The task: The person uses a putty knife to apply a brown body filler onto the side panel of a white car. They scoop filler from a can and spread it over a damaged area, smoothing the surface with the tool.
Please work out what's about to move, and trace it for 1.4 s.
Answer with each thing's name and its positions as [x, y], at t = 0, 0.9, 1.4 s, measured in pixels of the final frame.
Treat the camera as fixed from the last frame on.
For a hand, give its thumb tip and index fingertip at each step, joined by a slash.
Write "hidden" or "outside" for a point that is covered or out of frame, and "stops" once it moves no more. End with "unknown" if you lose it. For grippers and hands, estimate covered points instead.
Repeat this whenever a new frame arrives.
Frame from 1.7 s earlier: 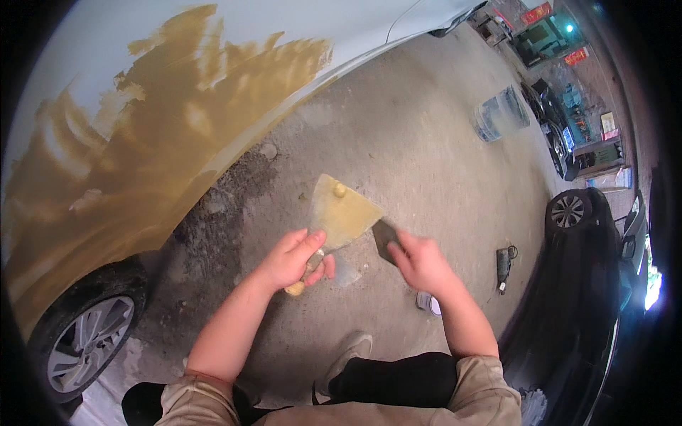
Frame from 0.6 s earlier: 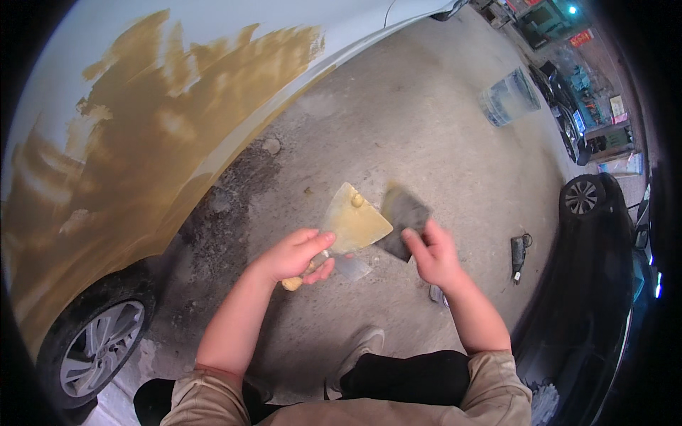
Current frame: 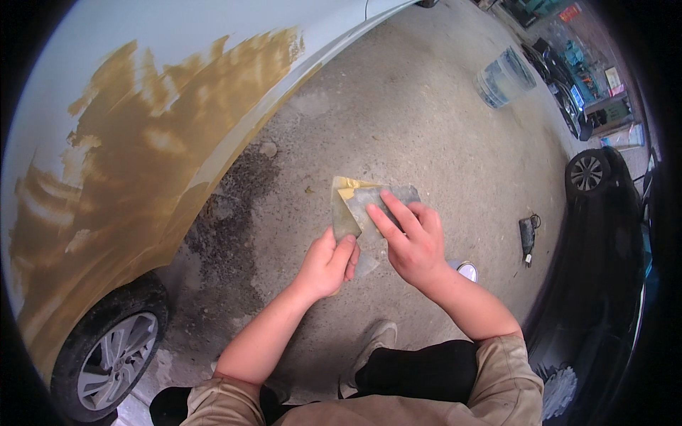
wide putty knife with wooden handle: [343, 213] [304, 197] hidden
rectangular metal filler spreader: [378, 209] [407, 133] [335, 103]
left hand: [353, 238]/[354, 245] [318, 241]/[317, 234] unknown
right hand: [399, 233]/[375, 210] [418, 131]/[412, 125] [333, 99]/[331, 98]

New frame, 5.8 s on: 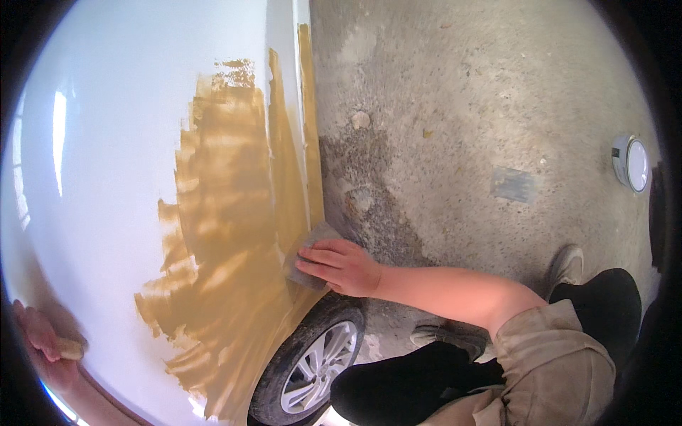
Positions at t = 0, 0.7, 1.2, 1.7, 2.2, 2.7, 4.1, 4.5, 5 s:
wide putty knife with wooden handle: hidden [229, 339] [57, 306] hidden hidden hidden hidden hidden hidden
rectangular metal filler spreader: [314, 256] [370, 288] [268, 303] [327, 68] [315, 77] [283, 60] [289, 171] [301, 244] [314, 254]
right hand: [328, 276]/[300, 264] [377, 326]/[334, 262] [310, 306]/[263, 296] [342, 76]/[320, 56] [334, 89]/[316, 69] [306, 73]/[284, 52] [302, 187]/[277, 168] [309, 272]/[281, 256] [323, 277]/[294, 273]

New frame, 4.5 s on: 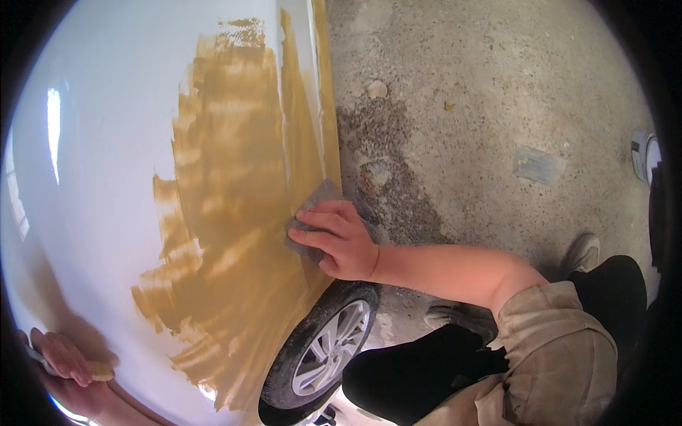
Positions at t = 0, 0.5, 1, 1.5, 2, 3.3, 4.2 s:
wide putty knife with wooden handle: hidden hidden [61, 353] [283, 354] [293, 342] [323, 410] [324, 407]
rectangular metal filler spreader: [318, 220] [333, 232] [349, 202] [360, 391] [333, 358] [329, 200] [331, 192]
right hand: [326, 251]/[296, 234] [342, 257]/[311, 254] [373, 229]/[342, 159] [381, 382]/[320, 395] [349, 389]/[324, 399] [340, 234]/[324, 242] [350, 221]/[330, 228]

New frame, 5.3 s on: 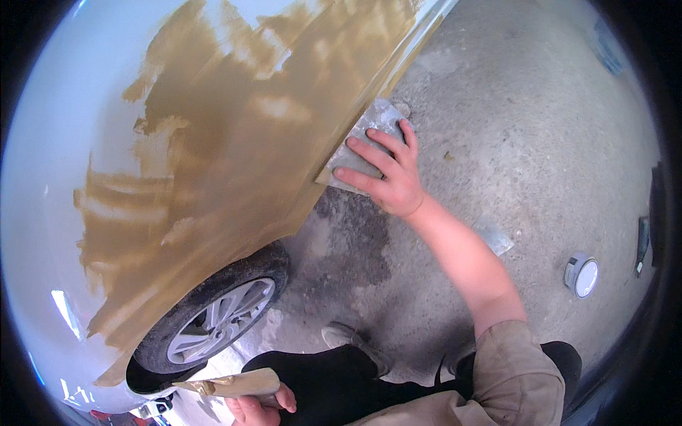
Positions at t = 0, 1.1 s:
rectangular metal filler spreader: [362, 147] [349, 153]
left hand: [238, 402]/[269, 375] [231, 402]/[255, 372]
right hand: [358, 178]/[340, 173] [340, 188]/[323, 182]

